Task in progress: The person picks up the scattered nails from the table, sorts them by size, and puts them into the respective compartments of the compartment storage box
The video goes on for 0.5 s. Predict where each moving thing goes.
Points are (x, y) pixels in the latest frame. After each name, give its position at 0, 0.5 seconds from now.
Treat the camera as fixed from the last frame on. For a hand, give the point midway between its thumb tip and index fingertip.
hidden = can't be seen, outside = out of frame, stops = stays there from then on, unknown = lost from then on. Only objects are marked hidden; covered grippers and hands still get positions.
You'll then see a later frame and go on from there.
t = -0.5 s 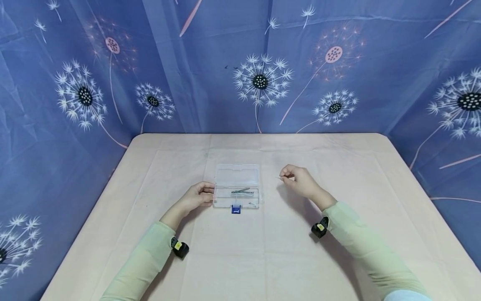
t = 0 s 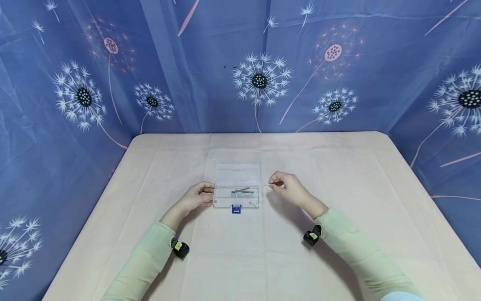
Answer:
small silver nail: (268, 185) (257, 192)
right hand: (273, 185) (263, 193)

